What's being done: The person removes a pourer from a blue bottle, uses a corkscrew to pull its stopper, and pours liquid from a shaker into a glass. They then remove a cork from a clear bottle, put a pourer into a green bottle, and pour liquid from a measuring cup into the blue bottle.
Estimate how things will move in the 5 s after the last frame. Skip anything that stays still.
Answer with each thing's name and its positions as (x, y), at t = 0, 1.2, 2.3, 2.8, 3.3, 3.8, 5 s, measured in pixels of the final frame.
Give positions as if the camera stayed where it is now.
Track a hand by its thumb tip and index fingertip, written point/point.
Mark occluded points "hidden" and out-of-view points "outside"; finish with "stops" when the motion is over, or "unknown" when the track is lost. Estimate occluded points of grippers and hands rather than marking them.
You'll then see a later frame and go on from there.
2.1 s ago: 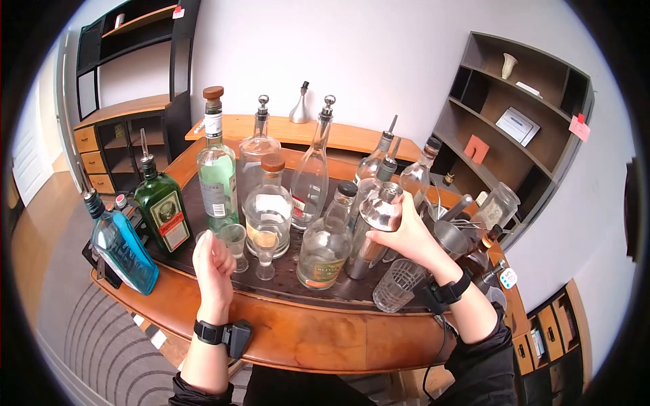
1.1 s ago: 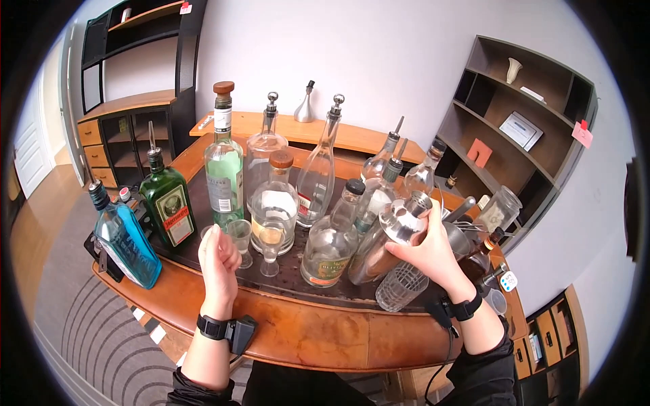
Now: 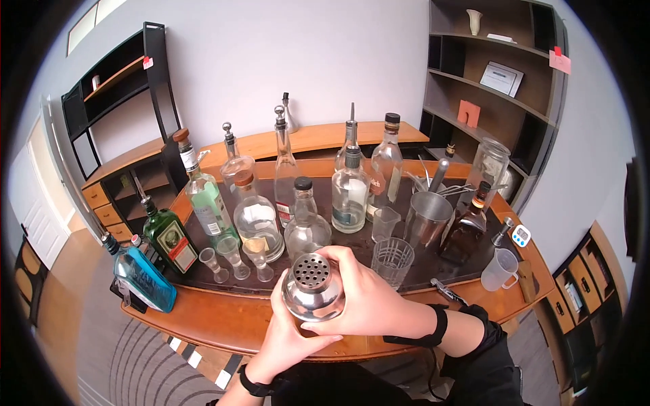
steel cocktail shaker body: (302, 304) (338, 355) (346, 354) (355, 357) (308, 308) (329, 290) (328, 292)
steel shaker strainer lid: (313, 285) (361, 304) (366, 299) (371, 288) (416, 269) (420, 302) (431, 289)
left hand: (340, 337)/(283, 272) (364, 361)/(311, 303) (364, 368)/(319, 312) (359, 382)/(332, 316) (325, 346)/(288, 290) (351, 326)/(307, 281) (346, 331)/(306, 284)
right hand: (310, 326)/(321, 249) (347, 359)/(361, 266) (352, 349)/(362, 265) (364, 334)/(365, 257) (414, 298)/(415, 235) (410, 324)/(422, 285) (354, 317)/(366, 314)

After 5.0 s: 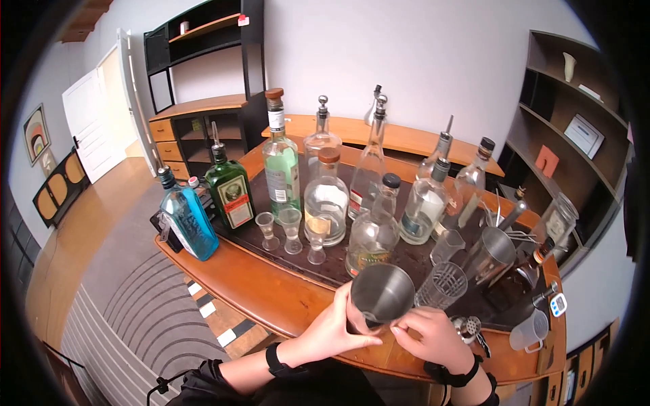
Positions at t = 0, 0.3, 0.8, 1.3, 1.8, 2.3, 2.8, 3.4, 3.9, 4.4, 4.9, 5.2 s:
small clear plastic jigger: (267, 231) (267, 231) (270, 231) (260, 220) (345, 276) (340, 273) (262, 232) (271, 222) stops
larger clear plastic jigger: (291, 230) (291, 230) (291, 230) (291, 230) (291, 230) (291, 230) (291, 230) (291, 230) (280, 213) (338, 269) (336, 264) (284, 233)
left hand: (379, 342)/(358, 281) (304, 282)/(296, 249) (278, 251)/(280, 232) (270, 246)/(276, 233) (320, 287)/(335, 287) (317, 277)/(322, 282) (264, 248)/(272, 234) (283, 262)/(292, 249) (289, 242)/(299, 228) (325, 280)/(327, 274) (305, 261)/(335, 260) (278, 251)/(289, 248)
right hand: (394, 331)/(406, 332) (414, 329)/(425, 329) (418, 324)/(430, 326) (419, 323)/(429, 327) (421, 325)/(430, 327) (421, 325)/(430, 327) (420, 323)/(430, 327) (419, 327)/(428, 329) (420, 324)/(430, 327) stops

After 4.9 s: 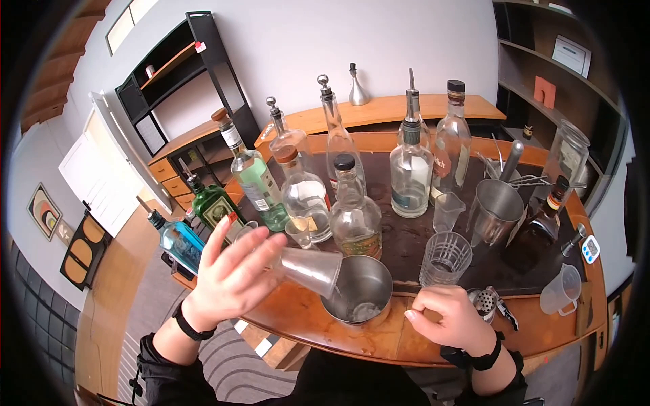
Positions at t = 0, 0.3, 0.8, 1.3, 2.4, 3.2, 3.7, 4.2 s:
larger clear plastic jigger: (295, 266) (259, 242) (276, 236) (279, 231) stops
clear plastic jigger: (303, 235) (303, 235) (303, 235) (301, 240) (303, 266) (286, 229) (295, 245) (297, 240)
left hand: (263, 269)/(286, 263) (255, 261)/(268, 255) (287, 255)/(291, 242) (306, 270)/(313, 251) (281, 278)/(285, 278) (283, 262)/(290, 250) (303, 268)/(311, 248) (307, 267)/(310, 245)

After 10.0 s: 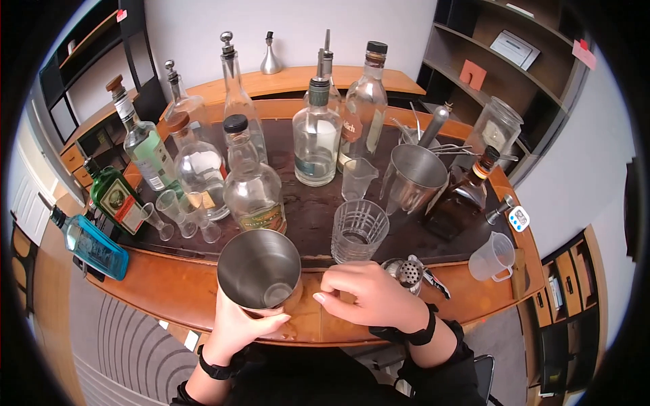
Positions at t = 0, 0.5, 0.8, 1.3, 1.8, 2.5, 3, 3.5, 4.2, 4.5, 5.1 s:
steel cocktail shaker body: (260, 272) (258, 270) (259, 269) (257, 275) (251, 284) (258, 306) (251, 296) (256, 282) (312, 218) (316, 214) (285, 267)
steel shaker strainer lid: (404, 274) (404, 274) (404, 274) (397, 284) (397, 284) (393, 288) (387, 293) stops
left hand: (286, 317)/(253, 265) (285, 315)/(268, 294) (284, 314)/(251, 262) (282, 317)/(238, 253) (278, 324)/(234, 260) (284, 339)/(242, 275) (280, 333)/(258, 286) (275, 322)/(265, 307) (314, 262)/(292, 203) (320, 256)/(297, 199) (294, 313)/(270, 243)
right hand: (319, 297)/(334, 294) (319, 298)/(336, 294) (382, 293)/(396, 293) (398, 293)/(404, 257) (398, 289)/(405, 267) (396, 298)/(401, 265) (389, 315)/(399, 270) (406, 323)/(415, 270) (432, 304)/(430, 279) (433, 258)/(441, 222) (402, 206)/(433, 170)

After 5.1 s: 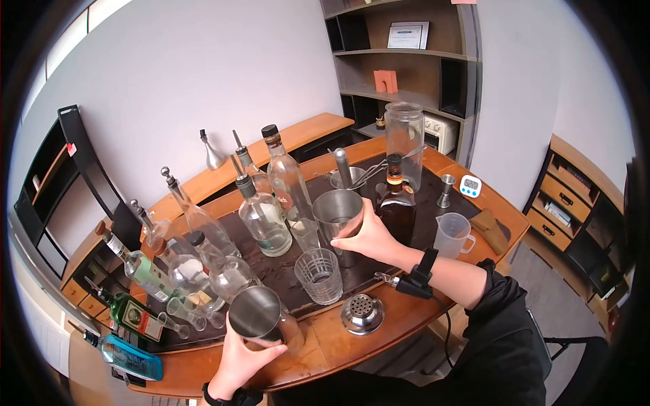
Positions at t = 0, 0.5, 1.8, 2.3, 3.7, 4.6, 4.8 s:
steel cocktail shaker body: (261, 318) (239, 350) (217, 342) stops
steel muddler: (343, 168) (343, 168) (343, 168) (340, 171) (333, 183) (336, 190) (334, 191)
left hand: (285, 349)/(251, 308) (265, 376)/(237, 345) (194, 375)/(177, 350) (193, 370)/(202, 376) (196, 366)/(204, 377) (196, 366)/(205, 377) (200, 366)/(203, 371)
right hand: (335, 243)/(353, 201) (349, 258)/(365, 202) (345, 241)/(357, 191) (327, 168)/(338, 161) (318, 184)/(331, 178) (323, 194)/(337, 180) (321, 194)/(334, 178)

